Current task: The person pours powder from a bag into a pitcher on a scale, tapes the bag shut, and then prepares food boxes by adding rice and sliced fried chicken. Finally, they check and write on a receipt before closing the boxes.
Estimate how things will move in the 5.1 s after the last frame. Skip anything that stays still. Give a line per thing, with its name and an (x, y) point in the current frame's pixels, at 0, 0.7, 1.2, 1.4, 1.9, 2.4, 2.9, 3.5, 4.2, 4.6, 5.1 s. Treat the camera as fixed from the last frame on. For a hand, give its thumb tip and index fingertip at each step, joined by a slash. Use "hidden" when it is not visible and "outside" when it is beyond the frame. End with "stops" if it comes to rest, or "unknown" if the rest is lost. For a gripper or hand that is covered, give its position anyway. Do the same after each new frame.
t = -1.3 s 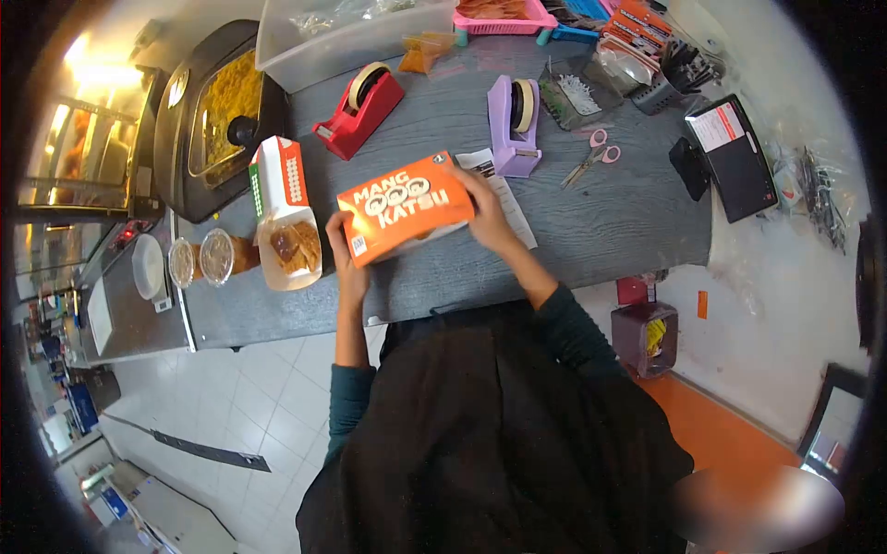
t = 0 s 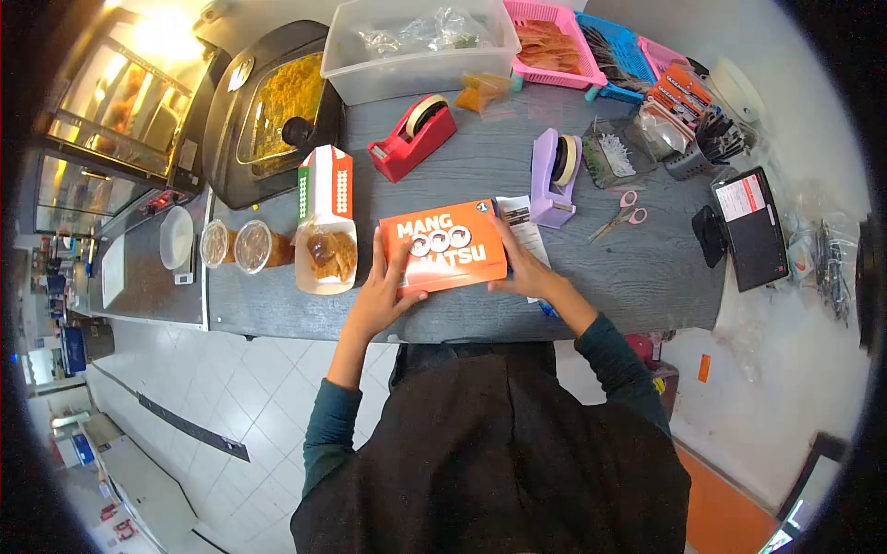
orange Mang Katsu food box: (443, 248) (439, 237) (429, 226) stops
small white clamshell food box: (326, 233) (326, 233) (326, 233) (326, 233) (326, 233) (312, 235) (329, 218) (450, 214) (452, 232) (459, 215) (463, 217)
left hand: (428, 293)/(407, 238) (418, 271)/(413, 225) (405, 150)/(406, 159) (387, 169)/(387, 177) (407, 234)/(406, 226) (327, 277)/(316, 271) (317, 280)/(319, 268) (400, 188)/(404, 156) (453, 277)/(443, 234) (472, 258)/(446, 215) (472, 258)/(472, 219)
right hand: (487, 275)/(492, 218) (480, 276)/(460, 248) (464, 267)/(451, 255) (459, 268)/(452, 255) (454, 263)/(451, 253) (430, 262)/(417, 243) (344, 161)/(371, 94) (501, 176)/(485, 129) (468, 249)/(506, 217) (489, 240)/(534, 225) (483, 257)/(522, 226)

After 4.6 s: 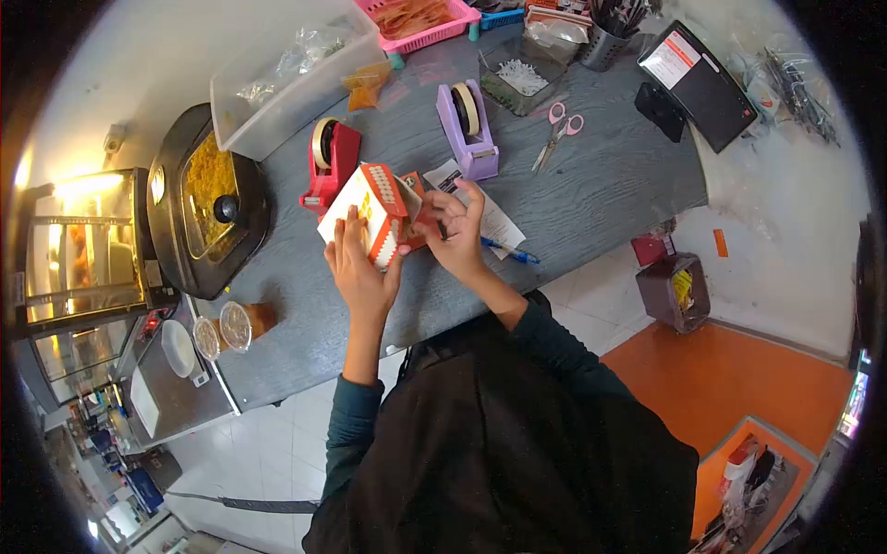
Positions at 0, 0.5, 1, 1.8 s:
small white clamshell food box: (369, 216) (371, 205) (351, 232) (296, 230)
left hand: (409, 247)/(364, 221) (412, 247)/(391, 212) (314, 184)/(315, 185) (342, 229)/(298, 202)
right hand: (419, 222)/(453, 186) (424, 240)/(445, 193) (402, 270)/(392, 204) (379, 218)/(410, 180)

